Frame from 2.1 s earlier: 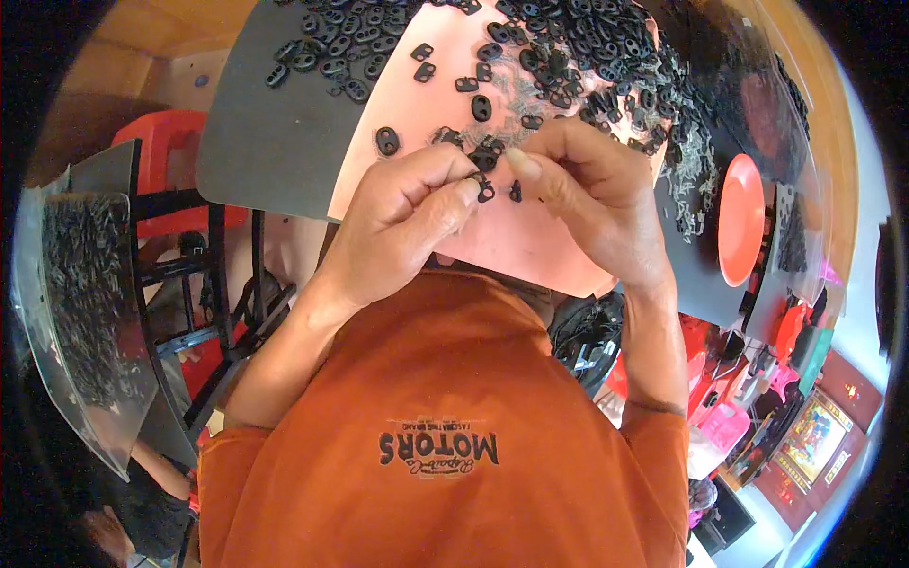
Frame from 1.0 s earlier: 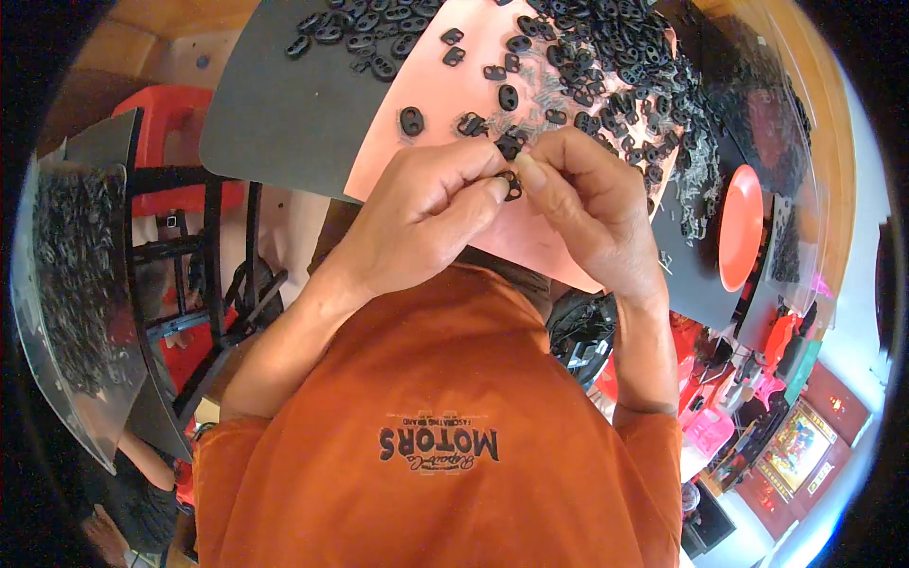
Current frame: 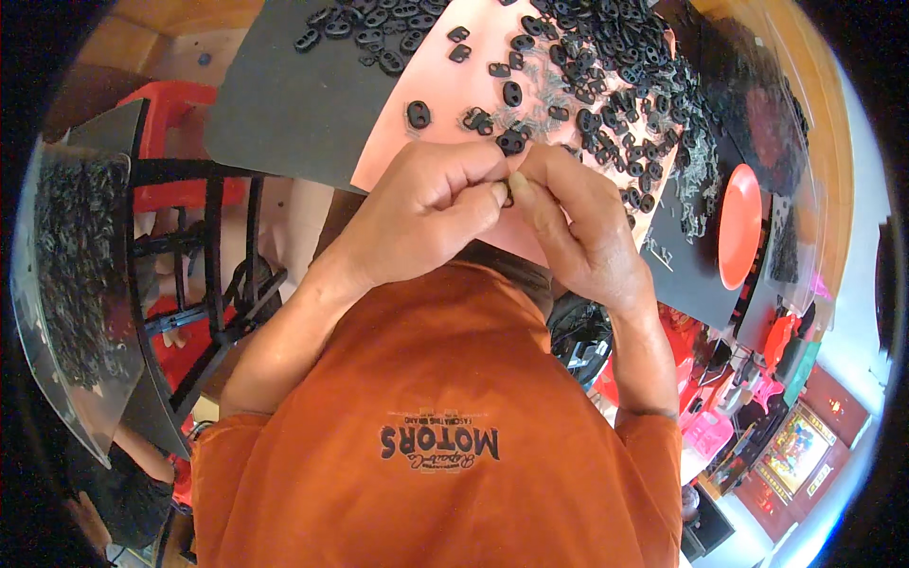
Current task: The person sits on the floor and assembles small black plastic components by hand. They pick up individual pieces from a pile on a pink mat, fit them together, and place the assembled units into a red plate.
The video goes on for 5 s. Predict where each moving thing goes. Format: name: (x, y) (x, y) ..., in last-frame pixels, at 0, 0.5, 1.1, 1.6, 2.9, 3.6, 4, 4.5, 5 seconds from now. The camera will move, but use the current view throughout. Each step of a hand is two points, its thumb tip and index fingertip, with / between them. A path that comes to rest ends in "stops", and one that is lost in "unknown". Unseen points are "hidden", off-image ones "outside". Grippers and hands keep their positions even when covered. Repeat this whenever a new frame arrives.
black plastic cord-lock insert: (506, 195) (498, 210) (502, 207) (500, 206) (492, 202) (486, 196) (486, 186) (480, 177) (480, 177)
black oval cord-lock housing: (513, 94) (513, 94) (513, 94) (513, 94) (513, 94) (519, 80) (524, 109) (530, 157) (547, 174)
left hand: (496, 197)/(481, 209) (483, 209)/(469, 224) (486, 204)/(469, 216) (489, 206)/(465, 218) (474, 202)/(464, 210) (472, 193)/(468, 209) (465, 188)/(468, 201) (466, 173)/(473, 183) (462, 171)/(477, 187)
right hand: (512, 191)/(517, 182) (525, 95)/(515, 67) (518, 80)/(510, 62) (533, 57)/(531, 48) (547, 74)/(536, 58) (503, 83)/(527, 75) (512, 103)/(523, 119) (513, 137)/(504, 160) (522, 147)/(521, 174)

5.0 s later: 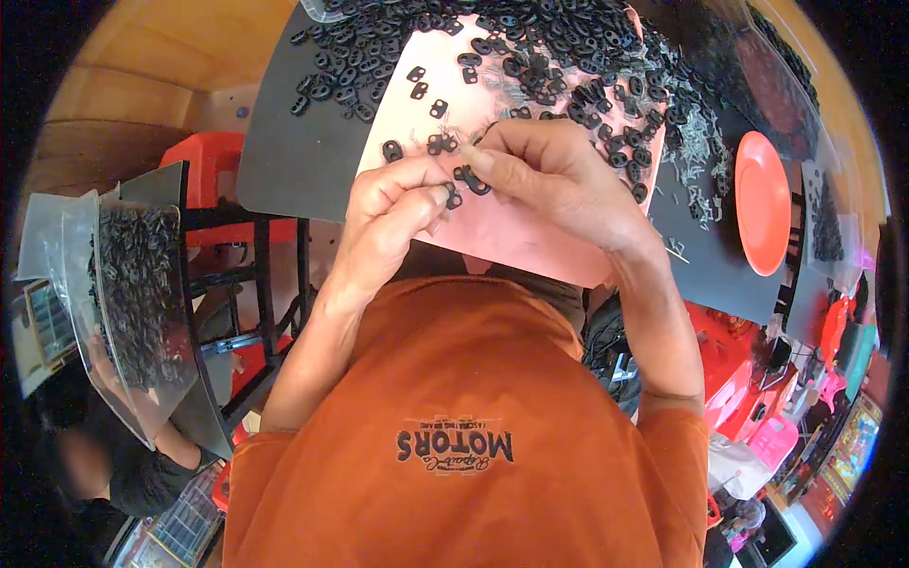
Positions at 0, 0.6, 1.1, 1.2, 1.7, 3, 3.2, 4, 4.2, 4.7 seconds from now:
black plastic cord-lock insert: (452, 196) (436, 188) (436, 190) (435, 190) (450, 200) (461, 183) (465, 187) (482, 194) (479, 223) (488, 241)
black oval cord-lock housing: (476, 180) (446, 169) (450, 166) (470, 157) (481, 188) (471, 164) (475, 175) (491, 188) (485, 222) (498, 241)
left hand: (434, 193)/(451, 205) (418, 185)/(438, 191) (416, 183)/(436, 197) (418, 185)/(438, 199) (439, 197)/(436, 222) (450, 180)/(456, 205) (446, 177)/(462, 202) (465, 174)/(457, 215) (460, 209)/(459, 244) (469, 240)/(466, 267)
right hand: (473, 162)/(487, 186) (456, 175)/(439, 157) (450, 171)/(451, 163) (464, 144)/(465, 159) (467, 163)/(485, 198) (458, 188)/(473, 163) (453, 224)/(476, 177) (464, 237)/(512, 176) (461, 266)/(507, 207) (481, 271)/(494, 223)

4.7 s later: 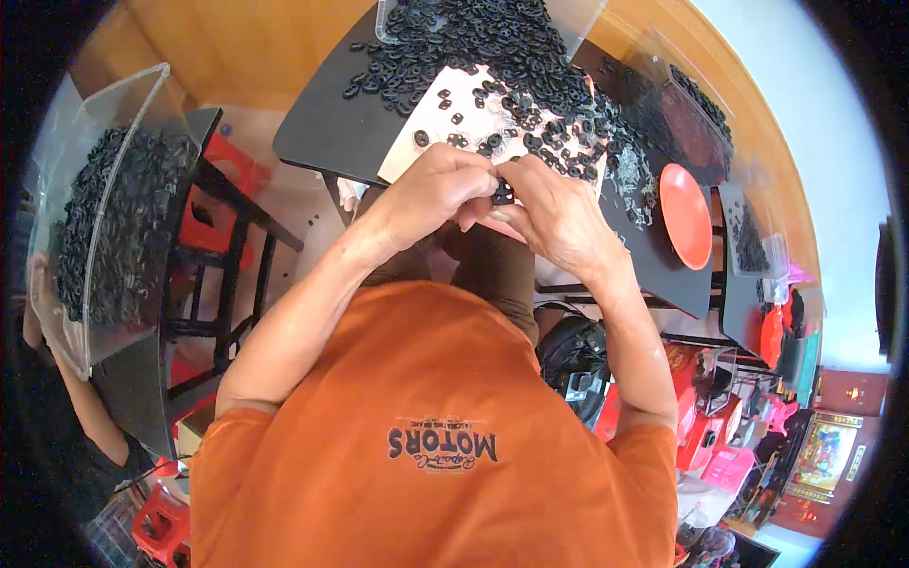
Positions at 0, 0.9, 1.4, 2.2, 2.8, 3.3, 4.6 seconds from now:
black plastic cord-lock insert: (500, 189) (510, 179) (515, 174) hidden hidden (513, 170) hidden
black oval cord-lock housing: (503, 196) (496, 182) (512, 181) (524, 185) (511, 176) (509, 177) hidden
left hand: (490, 182)/(481, 209) (484, 177)/(473, 200) (499, 167)/(473, 186) (528, 169)/(500, 184) (503, 160)/(488, 185) (506, 158)/(480, 180) (468, 170)/(441, 184)
right hand: (489, 217)/(504, 178) (480, 205)/(510, 188) (544, 156)/(526, 177) (536, 169)/(511, 186) (496, 196)/(514, 164) (537, 163)/(525, 175) (515, 144)/(513, 124)

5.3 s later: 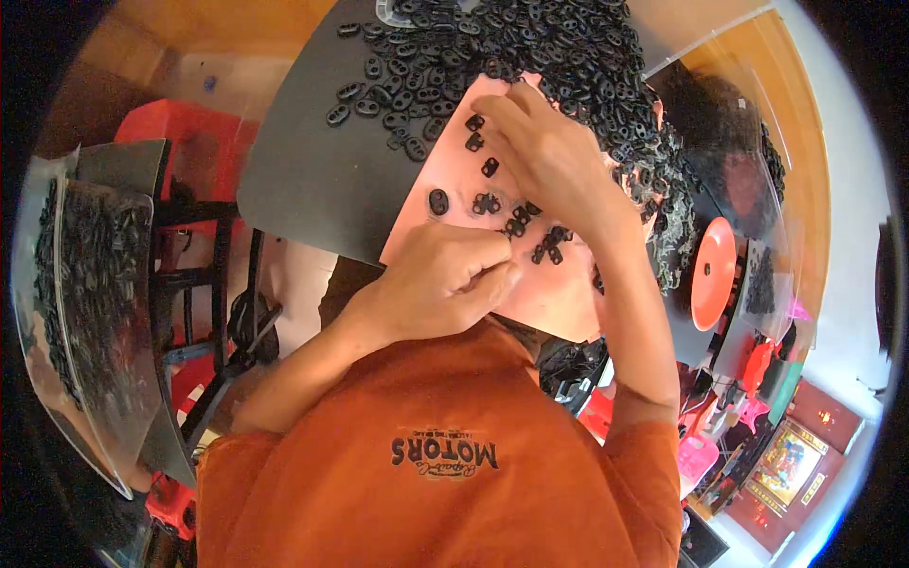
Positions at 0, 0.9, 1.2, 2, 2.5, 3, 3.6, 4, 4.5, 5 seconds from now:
black plastic cord-lock insert: (474, 122) hidden hidden (513, 265) (510, 270) (506, 275) (506, 273) (506, 272) (503, 274) (499, 265)
left hand: (513, 270)/(479, 276) (513, 268)/(476, 277) (501, 262)/(480, 269) (501, 267)/(487, 271) (493, 272)/(486, 274) (487, 276)/(480, 278) (488, 275)/(481, 277) (490, 275)/(483, 277) (487, 277)/(481, 280) (482, 269)/(482, 272)
right hand: (508, 143)/(498, 120) (495, 132)/(499, 118) (533, 222)/(542, 219) (500, 166)/(496, 145) (553, 186)/(557, 164) (532, 165)/(534, 147) (525, 180)/(516, 157) (554, 172)/(549, 156) (523, 196)/(532, 188) (510, 192)/(515, 183)

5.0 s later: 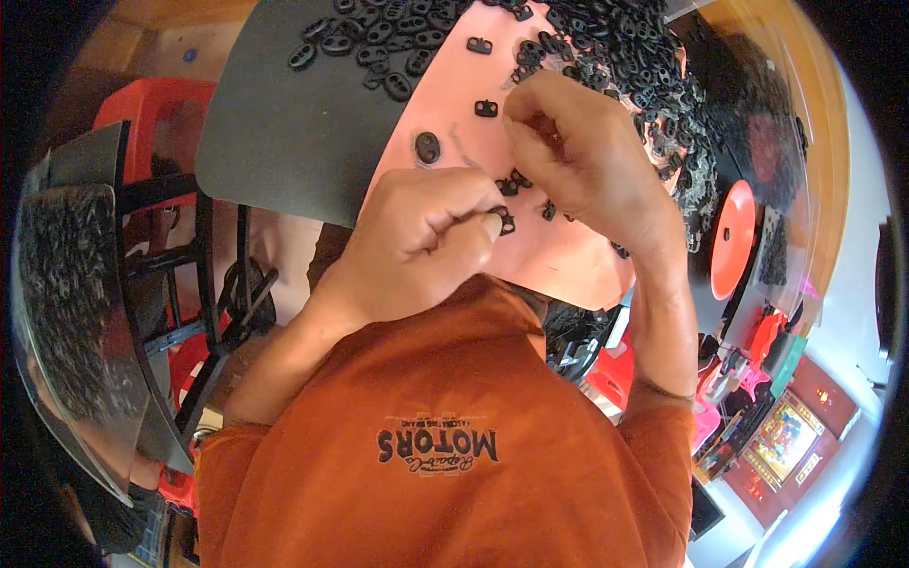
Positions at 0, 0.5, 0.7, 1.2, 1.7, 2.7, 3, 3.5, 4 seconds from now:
black plastic cord-lock insert: (504, 220) (500, 192) (502, 186) (507, 188) (508, 192) (507, 195) stops
left hand: (483, 227)/(483, 230) (483, 197)/(481, 215) (486, 189)/(486, 205) (497, 190)/(491, 207) (494, 189)/(481, 216) (494, 193)/(481, 220) (498, 195)/(502, 205) (492, 194)/(474, 223) (496, 196)/(488, 221)
right hand: (517, 133)/(523, 123) (539, 150)/(543, 152) (543, 143)/(545, 157) (532, 135)/(526, 168) (520, 151)/(526, 181) (508, 159)/(518, 187) (525, 147)/(537, 180) (508, 158)/(525, 183) (523, 181)/(523, 189)

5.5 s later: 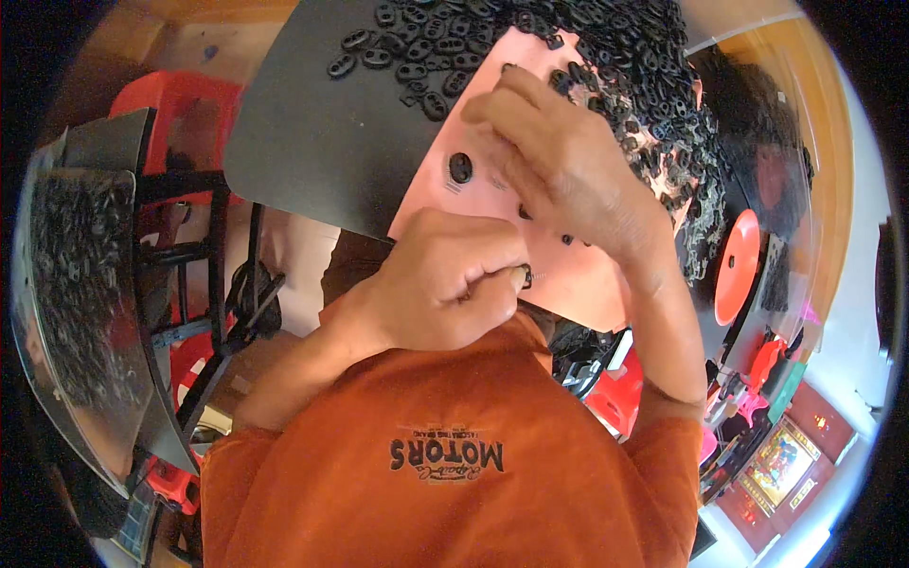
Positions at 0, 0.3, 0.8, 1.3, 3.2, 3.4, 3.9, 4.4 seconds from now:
black plastic cord-lock insert: (525, 275) (526, 278) (525, 273) (525, 270) (511, 223) (508, 218) (509, 246) (509, 233)
black oval cord-lock housing: (460, 168) (460, 168) (460, 168) (484, 131) hidden (523, 199) (526, 224) (562, 235)
small metal spring: hidden hidden hidden (536, 271) (518, 212) (514, 207) (519, 238) (523, 231)
left hand: (511, 269)/(493, 276) (505, 272)/(489, 279) (504, 271)/(493, 278) (504, 266)/(494, 273) (492, 211)/(503, 238) (484, 202)/(499, 229) (487, 232)/(497, 257) (498, 219)/(498, 249)
right hand: (493, 138)/(486, 120) (500, 156)/(496, 135) (546, 150)/(533, 119) (517, 143)/(523, 124) (523, 209)/(522, 198) (525, 209)/(521, 190) (527, 246)/(526, 234) (571, 226)/(549, 236)

